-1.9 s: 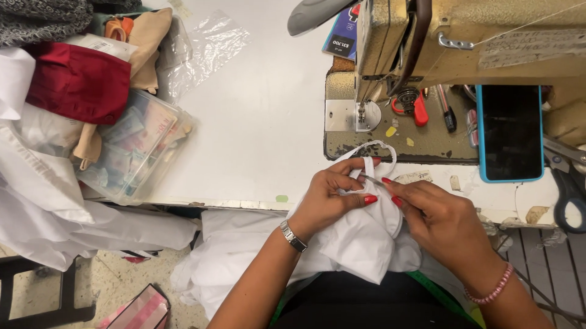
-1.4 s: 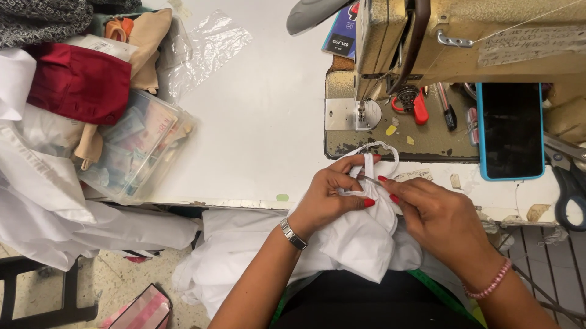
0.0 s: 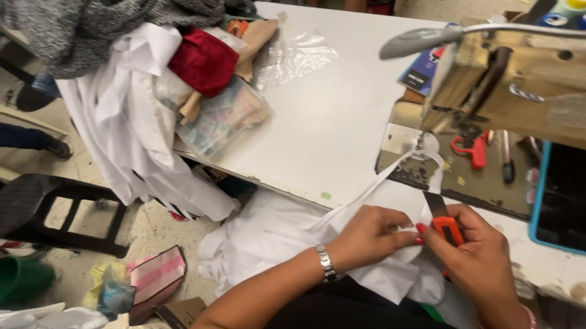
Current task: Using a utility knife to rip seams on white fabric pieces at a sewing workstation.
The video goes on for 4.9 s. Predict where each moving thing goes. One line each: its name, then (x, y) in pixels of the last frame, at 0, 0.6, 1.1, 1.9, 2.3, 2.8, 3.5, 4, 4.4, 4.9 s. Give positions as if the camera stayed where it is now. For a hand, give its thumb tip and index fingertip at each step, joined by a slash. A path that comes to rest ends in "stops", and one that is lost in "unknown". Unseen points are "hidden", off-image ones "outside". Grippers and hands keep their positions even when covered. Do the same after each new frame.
orange utility knife: (446, 230) (443, 220) (437, 232) (403, 196) (406, 201) (407, 203) (422, 203) (474, 200) (473, 203) (472, 208)
white garment with straps: (330, 251) (335, 234) (336, 230) (356, 237) (356, 238) (355, 238) (351, 239) (331, 237) (337, 220) (366, 244)
left hand: (420, 238)/(408, 244) (409, 232)/(404, 238) (419, 234)/(406, 239) (398, 206)/(397, 206) (394, 212)/(390, 213) (391, 215)/(385, 214) (396, 219)/(378, 214) (311, 196)/(285, 200) (297, 184)/(288, 191) (374, 184)/(373, 174)
right hand: (425, 230)/(431, 227) (419, 218)/(433, 208) (415, 214)/(422, 204) (416, 215)/(405, 189) (423, 223)/(411, 195) (426, 225)/(410, 198) (439, 226)/(427, 198) (435, 190)/(438, 178) (479, 220)/(485, 219) outside

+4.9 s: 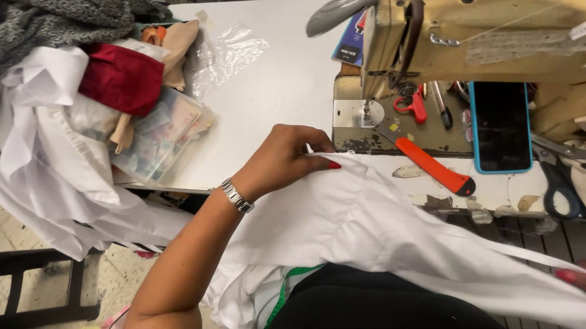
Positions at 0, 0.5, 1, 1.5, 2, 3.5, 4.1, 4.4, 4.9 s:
orange utility knife: (430, 164) (430, 164) (430, 164) (430, 164) (430, 164) (402, 150) (358, 164) (365, 167) (365, 168)
white garment with straps: (343, 224) (335, 219) (325, 208) (330, 213) (301, 198) (340, 220) (325, 217) stops
left hand: (333, 164)/(330, 155) (323, 170)/(328, 165) (258, 153)/(268, 144) (344, 149)/(334, 155) (372, 177)/(352, 179) (362, 168)/(359, 171) (359, 177)/(357, 176) (357, 178)/(355, 178) (361, 180)/(359, 181)
right hand: (544, 271)/(553, 269) (370, 176)/(363, 162) (405, 194)/(398, 183) (383, 184)/(379, 169) (378, 187)/(368, 182) (406, 166)/(400, 147) (381, 183)/(365, 161) (391, 185)/(375, 169) (396, 180)/(378, 168)

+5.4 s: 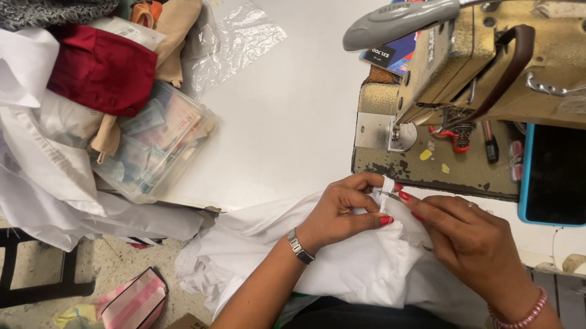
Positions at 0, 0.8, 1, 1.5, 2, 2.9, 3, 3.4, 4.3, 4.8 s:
orange utility knife: (394, 196) (391, 203) (393, 204) (423, 219) (513, 255) (430, 241) (435, 243) (468, 242) (425, 225) (412, 220)
white garment with straps: (339, 258) (342, 261) (340, 262) (335, 277) (347, 283) (307, 221) (307, 221) (312, 226) (315, 231) (308, 230)
left hand: (387, 219)/(385, 219) (390, 230)/(378, 229) (388, 230)/(378, 232) (378, 246)/(392, 238) (293, 257)/(305, 237) (403, 221)/(386, 217) (400, 219)/(389, 215) (414, 228)/(395, 234) (411, 229)/(409, 225) (408, 229)/(408, 226)
right hand: (428, 218)/(412, 205) (421, 221)/(407, 205) (424, 221)/(409, 207) (387, 231)/(386, 180) (465, 250)/(467, 245) (406, 235)/(398, 218) (409, 236)/(402, 220) (438, 238)/(441, 226) (434, 239)/(426, 208) (432, 238)/(420, 219)

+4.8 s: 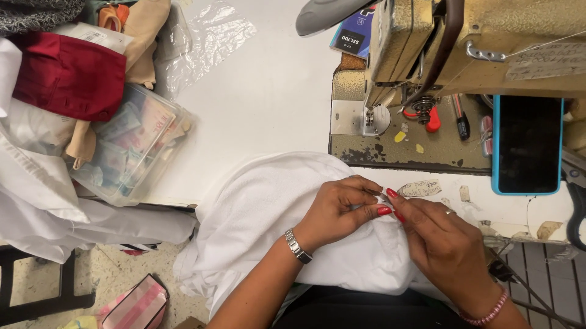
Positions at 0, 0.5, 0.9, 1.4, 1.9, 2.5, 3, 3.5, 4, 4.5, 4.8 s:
orange utility knife: (389, 202) (387, 202) (400, 200) (397, 201) (393, 203) (390, 203) (425, 193) (415, 169) (416, 210) (443, 203) (430, 218)
white garment with straps: (288, 219) (287, 221) (289, 220) (286, 220) (287, 220) (288, 220) (262, 219) (311, 229) (290, 220) (290, 221) (298, 241)
left hand: (385, 210)/(385, 208) (385, 211)/(387, 211) (384, 217)/(382, 213) (382, 222)/(382, 219) (383, 225)/(380, 222) (382, 228)/(379, 225) (373, 233)/(379, 227) (320, 159)/(335, 150) (380, 190)/(366, 191) (371, 203)/(363, 213) (405, 230)/(394, 233)
right hand: (409, 217)/(395, 199) (403, 218)/(394, 200) (414, 219)/(405, 201) (417, 222)/(406, 204) (416, 220)/(399, 205) (412, 224)/(401, 206) (396, 201)/(390, 175) (384, 168)/(383, 164) (386, 187)/(380, 189) (412, 198)/(414, 193) (410, 205)/(410, 192)

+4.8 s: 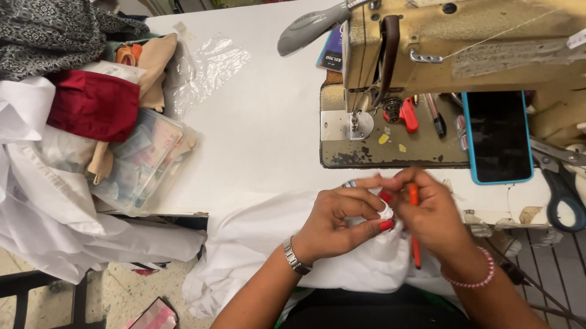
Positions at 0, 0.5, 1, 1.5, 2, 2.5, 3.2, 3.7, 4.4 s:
orange utility knife: (415, 215) (384, 196) (367, 197) (368, 195) (369, 195) (374, 195) (412, 200) (398, 193) (402, 195)
white garment with straps: (293, 242) (321, 250) (318, 251) (319, 253) (320, 251) (321, 251) (321, 251) (328, 245) (326, 252)
left hand: (386, 223)/(378, 227) (367, 200)/(367, 198) (365, 203)/(366, 200) (365, 208)/(364, 205) (366, 210)/(364, 207) (367, 213)/(365, 209) (341, 206)/(360, 196) (321, 179)/(333, 173) (348, 191)/(345, 195)
right hand: (396, 205)/(393, 191) (388, 208)/(378, 180) (386, 207)/(369, 193) (390, 211)/(372, 193) (390, 214)/(374, 194) (395, 214)/(378, 194) (379, 192)/(374, 169) (366, 195)/(370, 190) (374, 196)/(381, 195)

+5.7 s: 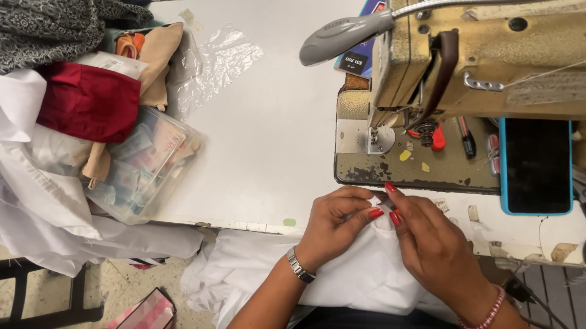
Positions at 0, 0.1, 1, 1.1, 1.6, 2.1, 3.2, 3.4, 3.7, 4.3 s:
orange utility knife: (389, 205) (384, 207) (383, 209) (383, 210) (390, 208) (393, 211) (412, 206) (433, 176) (459, 201) (452, 202)
white garment with straps: (334, 270) (333, 270) (329, 275) (329, 275) (327, 274) (328, 274) (332, 271) (335, 269) (324, 282) (317, 242)
left hand: (377, 211)/(380, 207) (377, 211)/(381, 207) (378, 221)/(379, 219) (378, 221)/(379, 219) (375, 226)/(375, 224) (375, 229)/(374, 227) (375, 230)/(374, 225) (346, 229)/(356, 204) (335, 223)/(341, 222) (273, 142)/(284, 137)
right hand: (402, 220)/(391, 192) (403, 221)/(387, 195) (403, 224)/(386, 207) (403, 225)/(387, 208) (414, 228)/(394, 209) (418, 230)/(396, 211) (427, 214)/(410, 189) (436, 182)/(429, 153) (409, 185)/(403, 160) (433, 249)/(418, 240)

